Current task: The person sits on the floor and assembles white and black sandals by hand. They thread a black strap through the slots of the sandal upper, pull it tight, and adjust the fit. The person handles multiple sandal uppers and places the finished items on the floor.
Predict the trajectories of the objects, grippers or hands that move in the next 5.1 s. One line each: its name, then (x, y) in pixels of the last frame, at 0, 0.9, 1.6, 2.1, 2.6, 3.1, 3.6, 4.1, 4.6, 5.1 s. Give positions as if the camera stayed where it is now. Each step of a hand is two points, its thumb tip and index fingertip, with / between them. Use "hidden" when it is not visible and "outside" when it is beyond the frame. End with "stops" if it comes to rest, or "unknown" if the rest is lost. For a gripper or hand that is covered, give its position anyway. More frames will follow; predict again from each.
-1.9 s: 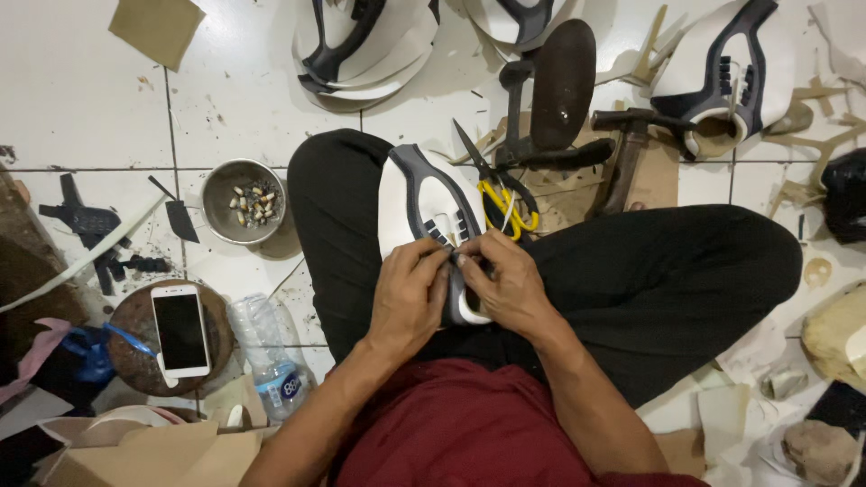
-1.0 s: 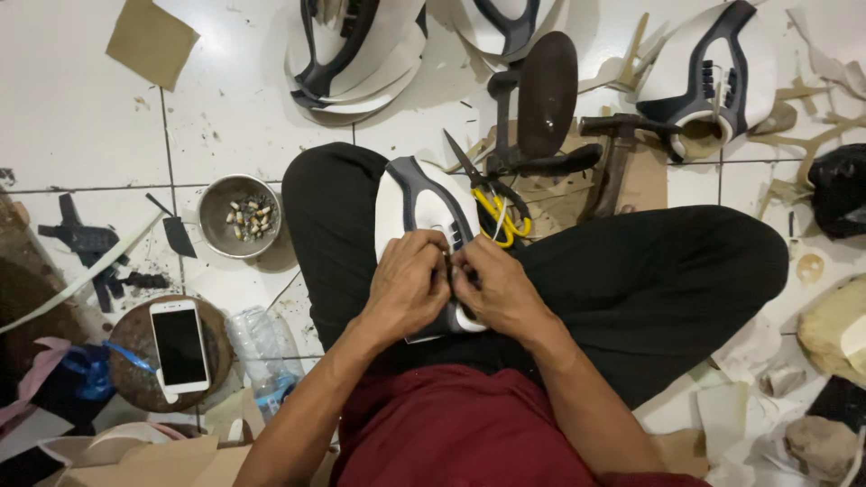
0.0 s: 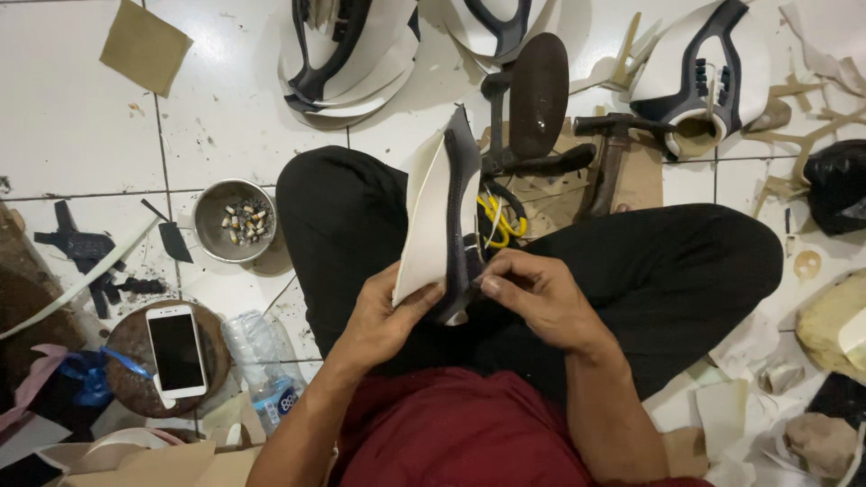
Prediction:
white and black shoe upper: (444, 219) (420, 219) (434, 242) (481, 289) (513, 266) (495, 205) outside outside outside outside
left hand: (440, 291)/(446, 268) (419, 284)/(420, 270) (374, 289)/(376, 246) (408, 317)/(421, 292) (438, 287)/(457, 256) (399, 209)/(415, 188) outside (472, 8)/(453, 10) outside outside
right hand: (485, 279)/(479, 287) (485, 269)/(473, 254) (527, 275)/(518, 218) (590, 258)/(560, 225) (618, 216)/(570, 198) (740, 92)/(668, 86) (663, 86)/(628, 83) (637, 101)/(610, 90) (628, 103)/(600, 96) (621, 104)/(594, 97)

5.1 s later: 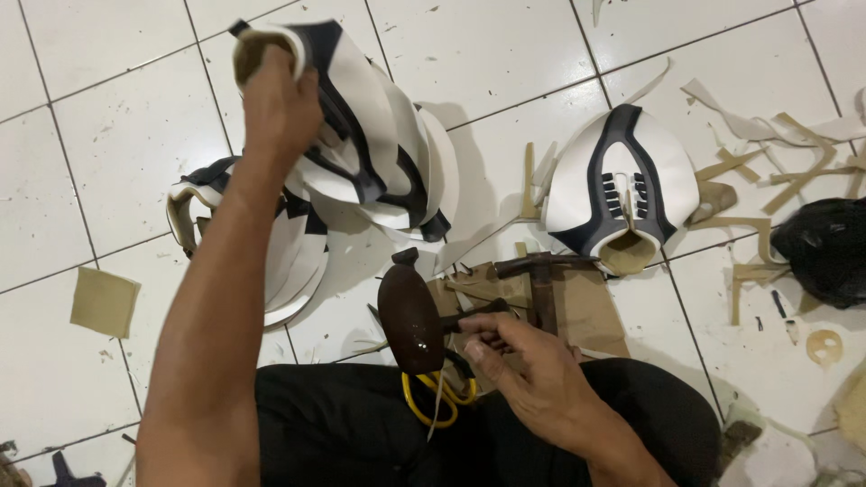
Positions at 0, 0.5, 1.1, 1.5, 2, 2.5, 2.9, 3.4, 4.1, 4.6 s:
white and black shoe upper: (329, 115) (349, 125) (412, 152) (400, 153) stops
white and black shoe upper: (622, 188) (622, 188) (622, 188) (622, 188) (627, 184) (722, 127) (540, 283) (376, 384) (339, 420) (341, 413)
left hand: (309, 77)/(304, 72) (325, 62)/(313, 71) (429, 114)/(398, 93) (541, 187)/(569, 180) (619, 265)/(622, 270) (742, 154)/(735, 157) (432, 457)/(482, 468) outside outside outside
right hand: (473, 349)/(458, 325) (467, 348)/(454, 325) (467, 368)/(477, 382) (480, 395)/(478, 385) (478, 400)/(497, 417) (498, 377)/(532, 398) (707, 351)/(556, 295) outside outside/(364, 456) (386, 476)/(373, 431)

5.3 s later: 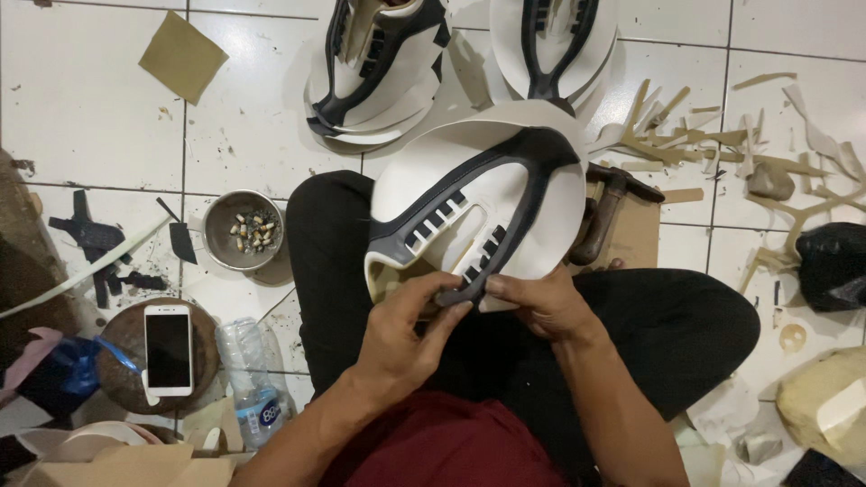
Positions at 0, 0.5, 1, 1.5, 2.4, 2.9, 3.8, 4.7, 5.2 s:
white and black shoe upper: (476, 210) (456, 219) (364, 227) (386, 234) (422, 262) (397, 274) (380, 277) (383, 279) (384, 262)
left hand: (465, 311)/(460, 280) (430, 303)/(429, 267) (278, 274)/(255, 271) (359, 276)/(344, 238) (410, 309)/(413, 294) (391, 284)/(385, 274) (372, 279)/(365, 271) (376, 289)/(378, 278) (369, 263)/(371, 257)
right hand: (490, 284)/(488, 238) (512, 259)/(502, 234) (409, 291)/(408, 264) (425, 323)/(433, 278) (437, 300)/(434, 299) (433, 293)/(425, 282) (395, 289)/(392, 277) (391, 289)/(393, 286) (382, 264)/(381, 265)

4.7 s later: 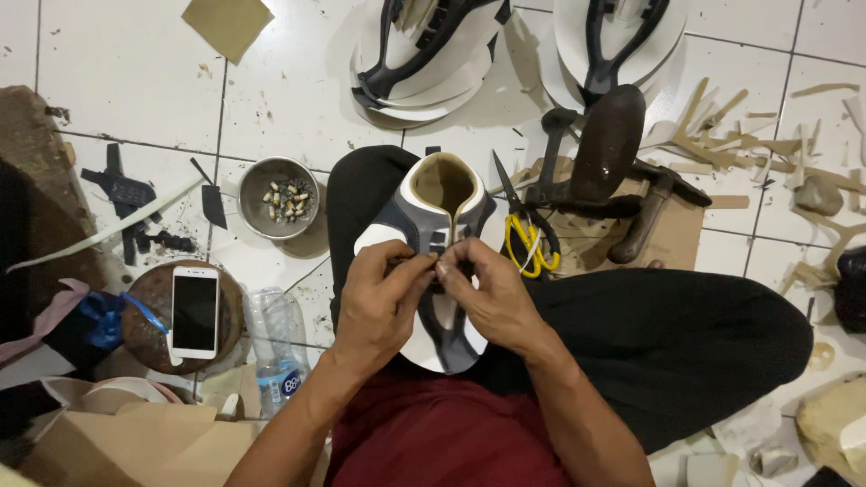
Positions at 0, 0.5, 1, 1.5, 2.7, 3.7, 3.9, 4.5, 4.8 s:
white and black shoe upper: (436, 257) (433, 241) (434, 237) (431, 238) (429, 235) (429, 237) (430, 237) (424, 246) (434, 252)
left hand: (427, 268)/(432, 255) (416, 241)/(418, 235) (419, 232)/(421, 230) (416, 241)/(418, 236) (414, 227)/(411, 233) (415, 245)/(416, 233) (417, 241)/(414, 235) (414, 257)/(384, 221) (413, 256)/(399, 223)
right hand: (438, 269)/(440, 266) (428, 243)/(425, 244) (431, 245)/(428, 238) (429, 245)/(432, 242) (432, 237)/(433, 232) (430, 240)/(429, 235) (433, 238)/(429, 233) (435, 255)/(434, 242) (450, 261)/(446, 258)

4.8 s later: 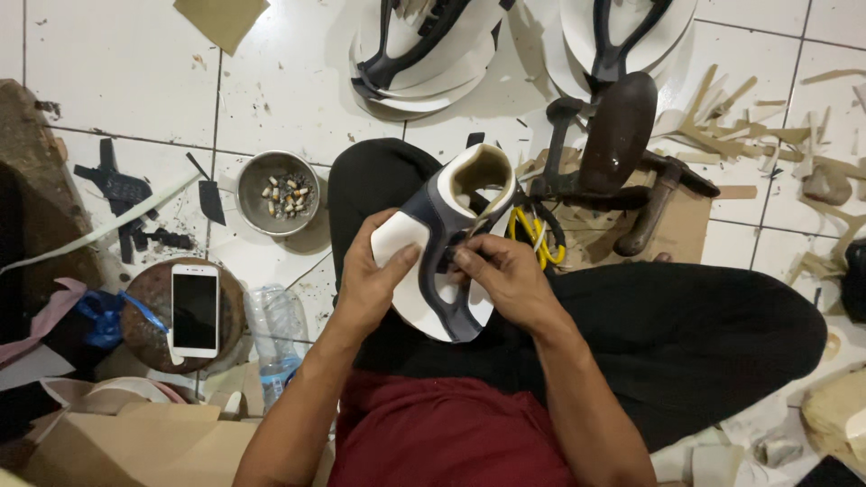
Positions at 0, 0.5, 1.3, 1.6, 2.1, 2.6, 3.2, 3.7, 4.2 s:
white and black shoe upper: (440, 246) (440, 244) (432, 242) (427, 239) (425, 239) (433, 235) (430, 224) stops
left hand: (418, 251)/(403, 217) (416, 241)/(406, 208) (404, 236)/(387, 199) (397, 243)/(376, 205) (402, 247)/(360, 206) (402, 244)/(398, 231) (407, 212)/(409, 211) (407, 210)/(410, 204) (408, 206)/(408, 203)
right hand: (457, 255)/(452, 252) (447, 255)/(448, 255) (459, 244)/(454, 238) (445, 248)/(460, 238) (433, 254)/(433, 246) (428, 242)/(423, 235) (422, 212)/(420, 212) (420, 213)/(420, 207) (422, 211)/(422, 204)

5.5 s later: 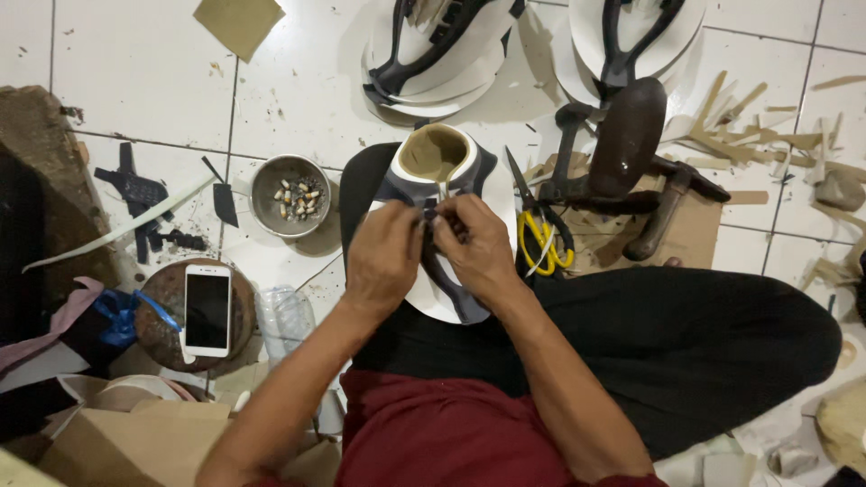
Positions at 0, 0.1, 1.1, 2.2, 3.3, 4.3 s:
white and black shoe upper: (440, 225) (437, 227) (443, 249) (432, 253) (434, 232) (437, 221)
left hand: (425, 219)/(420, 205) (401, 231)/(367, 209) (420, 251)/(414, 230) (399, 261)/(389, 241) (398, 233)/(396, 232) (406, 220)/(402, 218)
right hand: (438, 219)/(436, 212) (441, 228)/(440, 220) (452, 253)/(453, 253) (435, 253)/(443, 248) (413, 240)/(413, 233) (417, 224)/(420, 220)

